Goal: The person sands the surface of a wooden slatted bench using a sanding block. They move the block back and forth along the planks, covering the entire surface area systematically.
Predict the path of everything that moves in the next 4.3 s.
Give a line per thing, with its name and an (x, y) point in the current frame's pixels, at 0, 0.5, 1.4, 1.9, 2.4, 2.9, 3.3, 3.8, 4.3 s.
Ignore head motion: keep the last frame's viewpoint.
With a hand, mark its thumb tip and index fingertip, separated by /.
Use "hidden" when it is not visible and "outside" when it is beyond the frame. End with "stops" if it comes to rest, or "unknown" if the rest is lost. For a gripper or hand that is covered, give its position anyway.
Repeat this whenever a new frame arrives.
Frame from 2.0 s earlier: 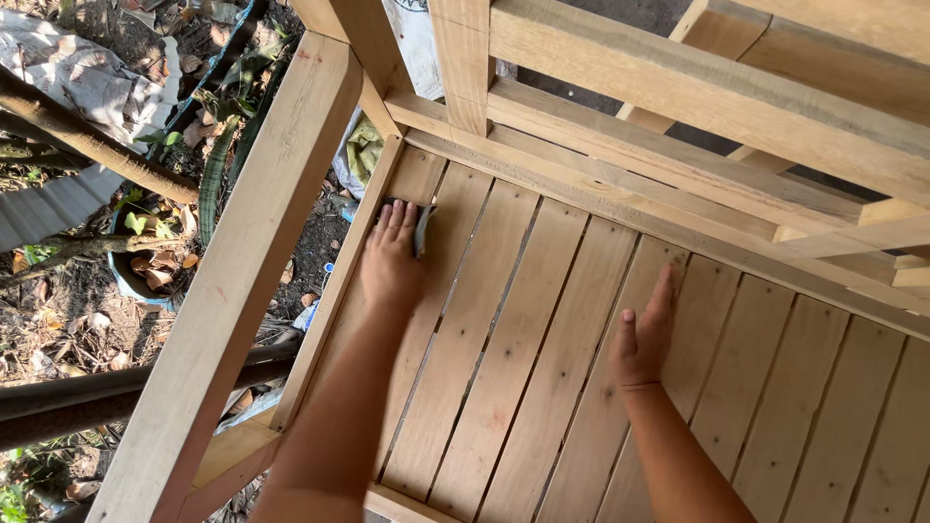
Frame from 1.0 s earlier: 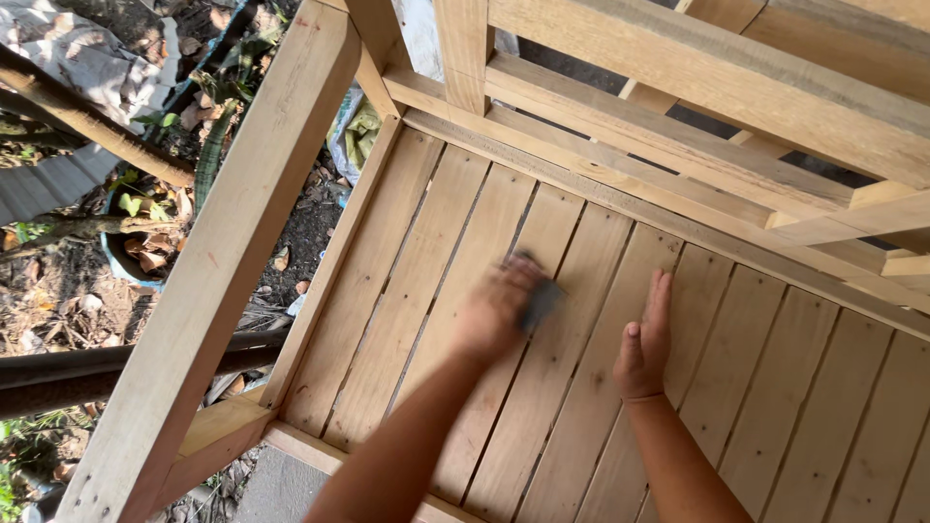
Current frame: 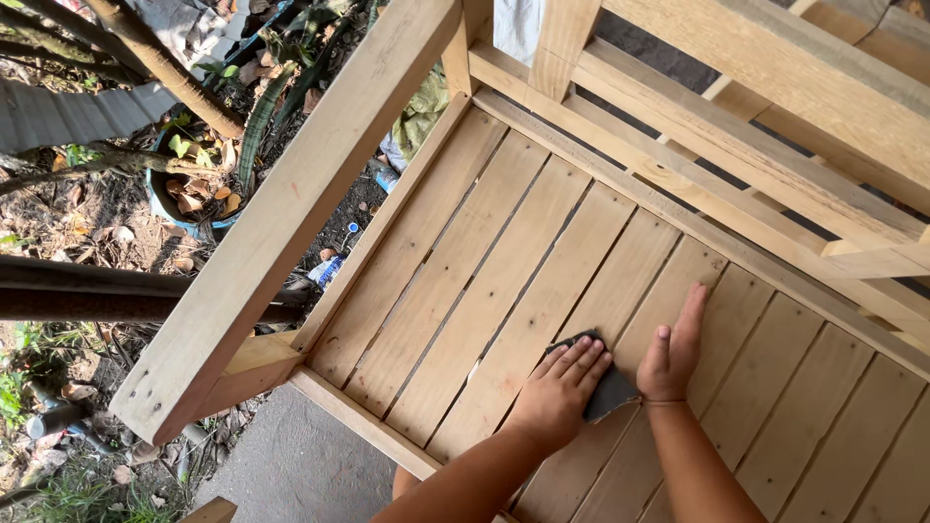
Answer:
dark sanding block: (602, 384) (565, 346) (445, 237) (455, 238) (389, 298) (472, 316) (398, 331) (378, 354) (405, 354)
left hand: (588, 381)/(610, 343) (549, 362)/(556, 316) (429, 255)/(433, 211) (444, 252)/(449, 206) (398, 314)/(399, 309) (368, 284)/(371, 288) (360, 302)/(366, 288) (308, 360)/(296, 352) (308, 342)/(322, 328)
right hand: (664, 324)/(703, 286) (657, 315)/(698, 283) (629, 301)/(672, 272) (589, 303)/(648, 285) (538, 303)/(588, 268) (471, 326)/(459, 283) (401, 384)/(385, 358) (402, 393)/(368, 368) (415, 397)/(382, 367)

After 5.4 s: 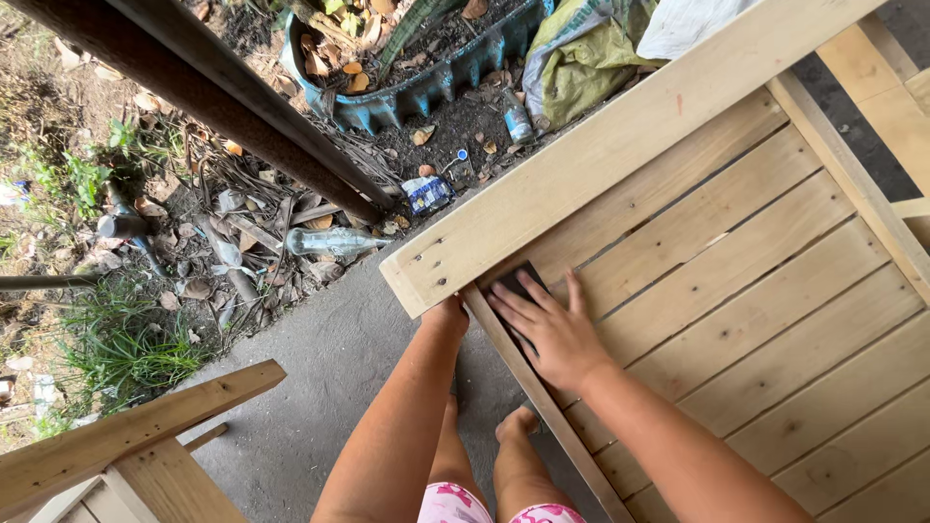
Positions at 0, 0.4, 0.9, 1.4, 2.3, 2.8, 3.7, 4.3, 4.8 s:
dark sanding block: (519, 291) (527, 302) (545, 329) (546, 325) (570, 362) (553, 344) (633, 355) (566, 351) (556, 345)
left hand: (437, 260)/(444, 256) (436, 260)/(437, 256) (436, 259)/(435, 255) (447, 254)/(435, 246) (438, 254)/(431, 250) (434, 252)/(428, 247) (424, 308)/(417, 291) (460, 298)/(493, 289) (459, 302)/(493, 293)
right hand: (523, 335)/(494, 300) (532, 352)/(504, 313) (537, 372)/(517, 334) (549, 370)/(520, 334) (574, 405)/(543, 367) (561, 389)/(531, 352) (653, 358)/(637, 328) (555, 394)/(535, 356) (553, 387)/(534, 352)

